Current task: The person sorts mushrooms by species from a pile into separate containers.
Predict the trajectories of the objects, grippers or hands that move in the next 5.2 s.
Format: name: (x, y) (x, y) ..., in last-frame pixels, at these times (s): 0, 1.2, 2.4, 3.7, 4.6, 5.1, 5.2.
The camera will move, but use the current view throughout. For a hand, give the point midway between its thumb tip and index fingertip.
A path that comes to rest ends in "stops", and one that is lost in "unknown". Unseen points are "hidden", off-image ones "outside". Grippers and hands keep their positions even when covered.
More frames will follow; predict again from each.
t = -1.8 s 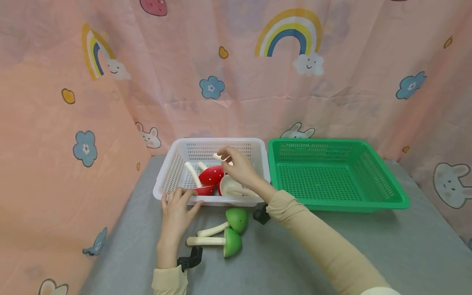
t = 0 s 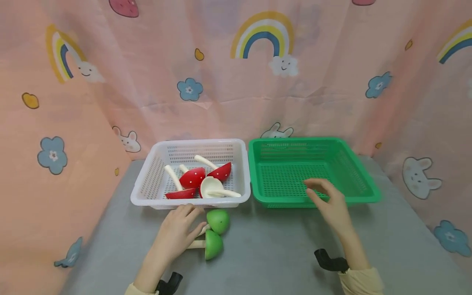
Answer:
green-capped toy mushroom: (205, 244) (205, 244) (207, 245) (264, 207) (292, 186) (296, 183) (298, 182)
left hand: (212, 218) (204, 244) (206, 244) (261, 207) (288, 185) (293, 182) (295, 182)
right hand: (312, 185) (341, 199) stops

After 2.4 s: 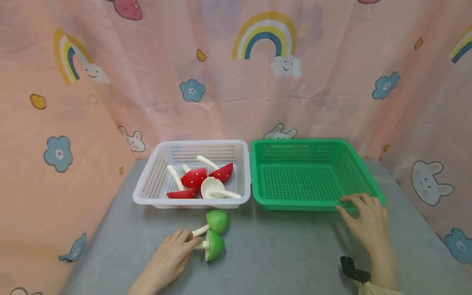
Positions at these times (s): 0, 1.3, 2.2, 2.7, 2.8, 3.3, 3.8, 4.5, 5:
green-capped toy mushroom: (206, 245) (263, 209) (292, 188) (297, 185) (299, 185) (303, 191) (303, 194) stops
left hand: (205, 244) (259, 209) (288, 188) (294, 184) (296, 184) (300, 190) (301, 189) (293, 195) (285, 204)

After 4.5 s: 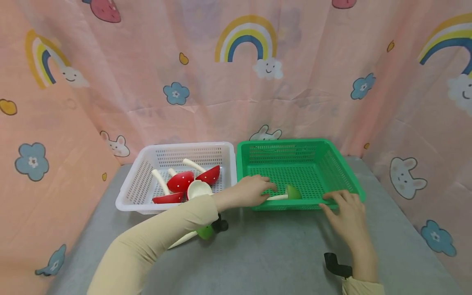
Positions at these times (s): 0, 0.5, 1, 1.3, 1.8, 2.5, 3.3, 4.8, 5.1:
green-capped toy mushroom: (198, 232) (198, 232) (198, 232) (198, 232) (198, 232) (198, 232) (192, 230) (221, 224) (230, 220)
left hand: (279, 195) (271, 204) (257, 218) (244, 222) (219, 227) (198, 229) (195, 233) (219, 227) (229, 221)

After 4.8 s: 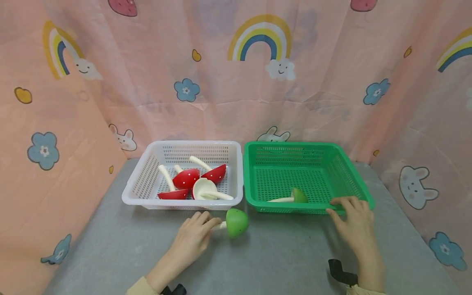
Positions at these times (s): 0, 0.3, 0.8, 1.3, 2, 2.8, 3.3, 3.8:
green-capped toy mushroom: (227, 225) (237, 220) (256, 211) (264, 196) (282, 177) (284, 181) (283, 186) (274, 182)
left hand: (223, 226) (233, 221) (251, 211) (260, 197) (277, 183) (280, 189) (282, 190) (282, 194)

